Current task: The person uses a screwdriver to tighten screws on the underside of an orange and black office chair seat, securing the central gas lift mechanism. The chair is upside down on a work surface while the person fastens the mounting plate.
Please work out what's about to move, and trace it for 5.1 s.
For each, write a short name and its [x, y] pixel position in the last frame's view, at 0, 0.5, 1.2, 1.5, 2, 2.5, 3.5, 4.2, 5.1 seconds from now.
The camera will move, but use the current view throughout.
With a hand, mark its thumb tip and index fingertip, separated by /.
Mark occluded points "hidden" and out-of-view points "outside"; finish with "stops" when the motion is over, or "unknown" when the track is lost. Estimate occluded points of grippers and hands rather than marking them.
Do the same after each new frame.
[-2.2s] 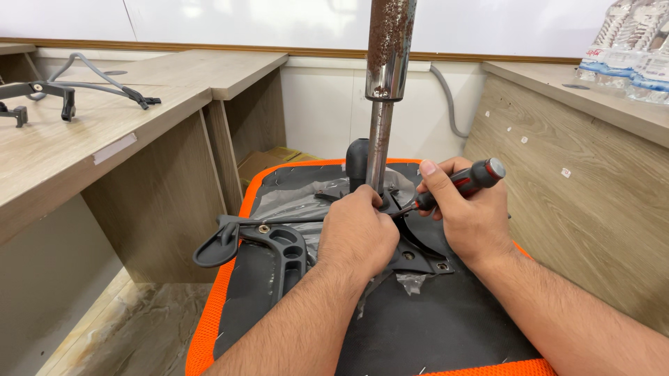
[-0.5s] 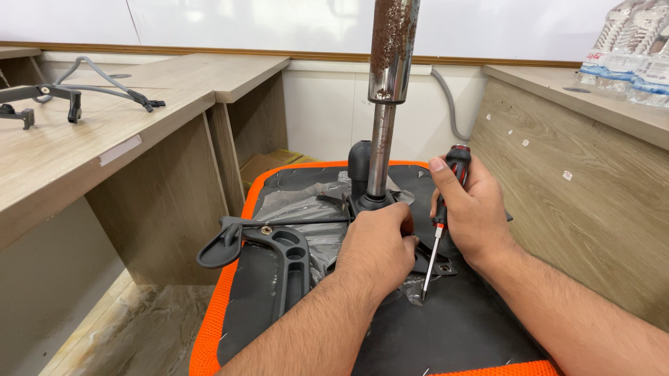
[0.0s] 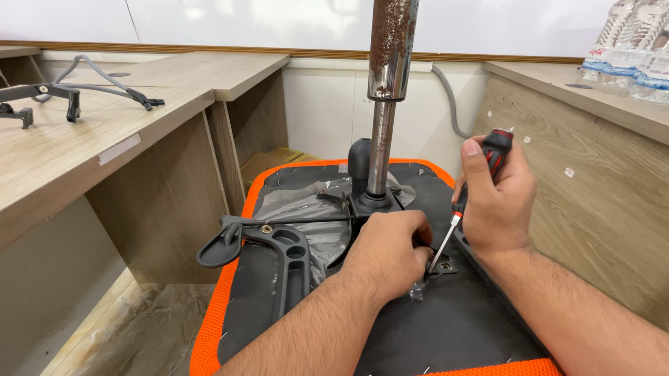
black and red screwdriver: [464, 196] [482, 189] [509, 180] [491, 188] [484, 187] [483, 185] [513, 167] [489, 186] [497, 180]
left hand: [425, 253]/[427, 242] [431, 260]/[438, 256] [422, 247]/[425, 241] [422, 251]/[426, 244] [417, 249]/[422, 242] [432, 259]/[440, 255] [421, 235]/[422, 224] [434, 266]/[437, 258] [448, 266]/[443, 262]
right hand: [469, 143]/[469, 149] [493, 137]/[493, 148] [526, 136]/[524, 136] [508, 139]/[497, 143] [491, 142]/[477, 158] [491, 141]/[477, 159] [547, 123]/[519, 148] [530, 144]/[485, 167] [536, 142]/[502, 152]

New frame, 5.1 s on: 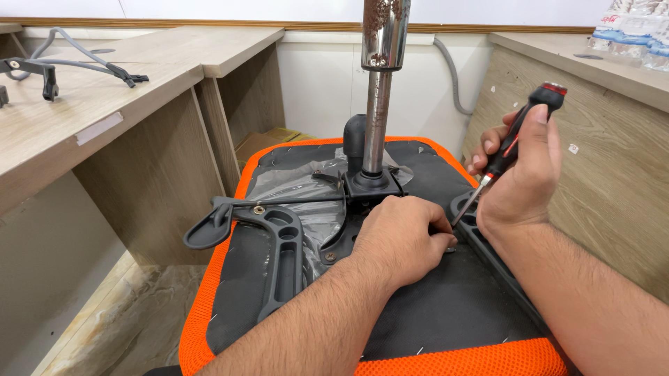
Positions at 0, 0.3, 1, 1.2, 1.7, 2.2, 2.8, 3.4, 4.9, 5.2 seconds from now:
black and red screwdriver: [506, 151] [489, 151] [468, 137] [481, 149] [474, 131] [460, 147] [469, 132] [462, 135] [454, 136] [449, 141]
left hand: [451, 244]/[446, 240] [452, 244]/[436, 233] [446, 245]/[438, 221] [446, 244]/[440, 221] [449, 242]/[444, 223] [452, 227]/[447, 221] [452, 236]/[445, 226] [451, 232]/[449, 222] [448, 237]/[443, 220] [448, 240]/[439, 221]
right hand: [552, 108]/[512, 122] [521, 107]/[496, 114] [460, 120]/[455, 121] [494, 112]/[486, 110] [459, 118]/[464, 119] [469, 116]/[457, 120] [453, 117]/[459, 125] [446, 126]/[447, 129] [439, 129]/[444, 135] [443, 127]/[436, 139]

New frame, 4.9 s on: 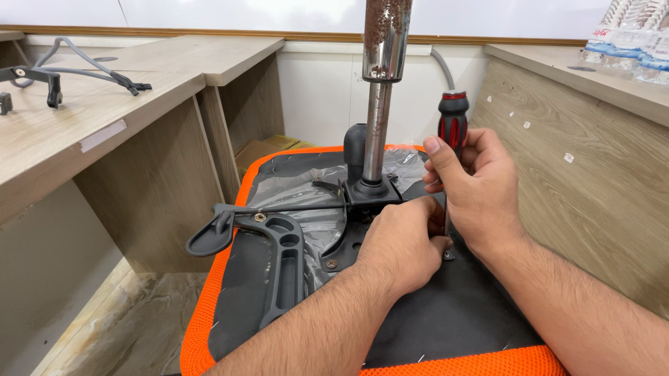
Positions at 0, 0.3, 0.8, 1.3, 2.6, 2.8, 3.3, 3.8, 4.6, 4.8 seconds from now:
black and red screwdriver: [452, 146] [447, 151] [451, 146] [446, 160] [440, 159] [442, 146] [447, 152] [452, 148] [456, 163] [464, 151]
right hand: [438, 139]/[442, 145] [441, 137]/[434, 149] [442, 135]/[444, 143] [448, 132]/[436, 144] [448, 133]/[435, 140] [432, 140]/[436, 141] [428, 143]/[430, 152] [440, 138]/[445, 144] [458, 131]/[452, 138] [453, 131]/[456, 138]

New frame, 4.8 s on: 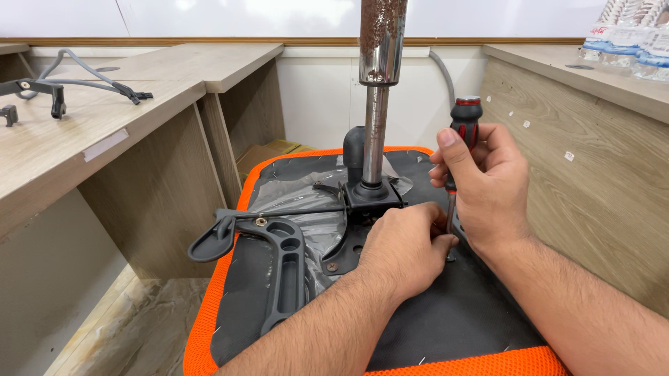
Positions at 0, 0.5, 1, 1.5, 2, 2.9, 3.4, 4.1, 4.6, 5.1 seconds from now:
black and red screwdriver: [461, 151] [462, 151] [473, 147] [457, 158] [453, 146] [455, 146] [449, 165] [461, 149] [462, 163] [458, 163]
left hand: [452, 242]/[442, 235] [454, 242]/[443, 237] [452, 240]/[444, 232] [450, 247]/[441, 236] [442, 248]/[439, 231] [444, 257]/[437, 236] [438, 255]/[440, 232] [442, 254]/[443, 238] [449, 257]/[440, 238] [443, 254]/[444, 242]
right hand: [449, 132]/[453, 139] [454, 131]/[450, 145] [450, 127]/[455, 136] [468, 123]/[446, 137] [451, 131]/[440, 138] [437, 138]/[441, 142] [448, 133]/[440, 142] [439, 138]/[452, 139] [466, 129]/[458, 134] [467, 127]/[452, 130]

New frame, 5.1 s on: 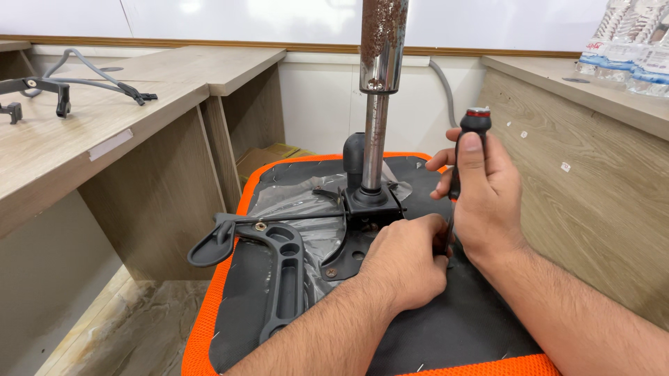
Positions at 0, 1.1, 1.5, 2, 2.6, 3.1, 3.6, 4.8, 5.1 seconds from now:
black and red screwdriver: [459, 172] [461, 173] [459, 173] [451, 175] [446, 175] [449, 164] [458, 161] [467, 160] [450, 178]
right hand: [468, 138]/[454, 140] [472, 138]/[452, 139] [472, 137]/[451, 141] [460, 141]/[449, 144] [452, 144]/[439, 147] [445, 144]/[443, 150] [445, 148]/[447, 148] [451, 144]/[455, 150] [459, 143]/[448, 148]

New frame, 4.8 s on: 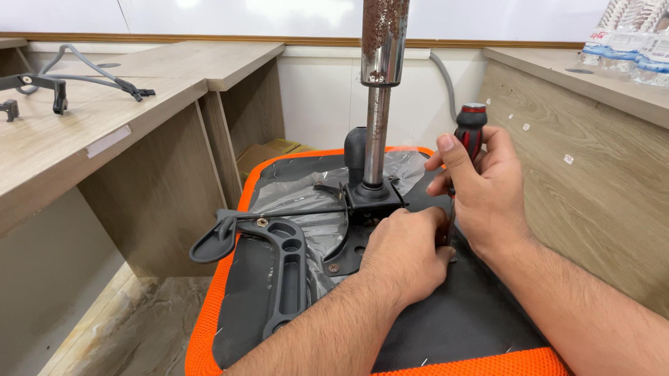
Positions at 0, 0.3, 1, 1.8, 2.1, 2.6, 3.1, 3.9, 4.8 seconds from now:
black and red screwdriver: [467, 151] [451, 170] [453, 166] [439, 168] [442, 172] [448, 167] [456, 165] [465, 156] [464, 156]
right hand: [451, 135]/[455, 141] [460, 134]/[448, 139] [458, 133]/[438, 135] [463, 126]/[424, 158] [457, 118]/[425, 146] [465, 93]/[435, 141] [489, 87]/[436, 128] [449, 132]/[446, 154] [432, 160]/[444, 161]

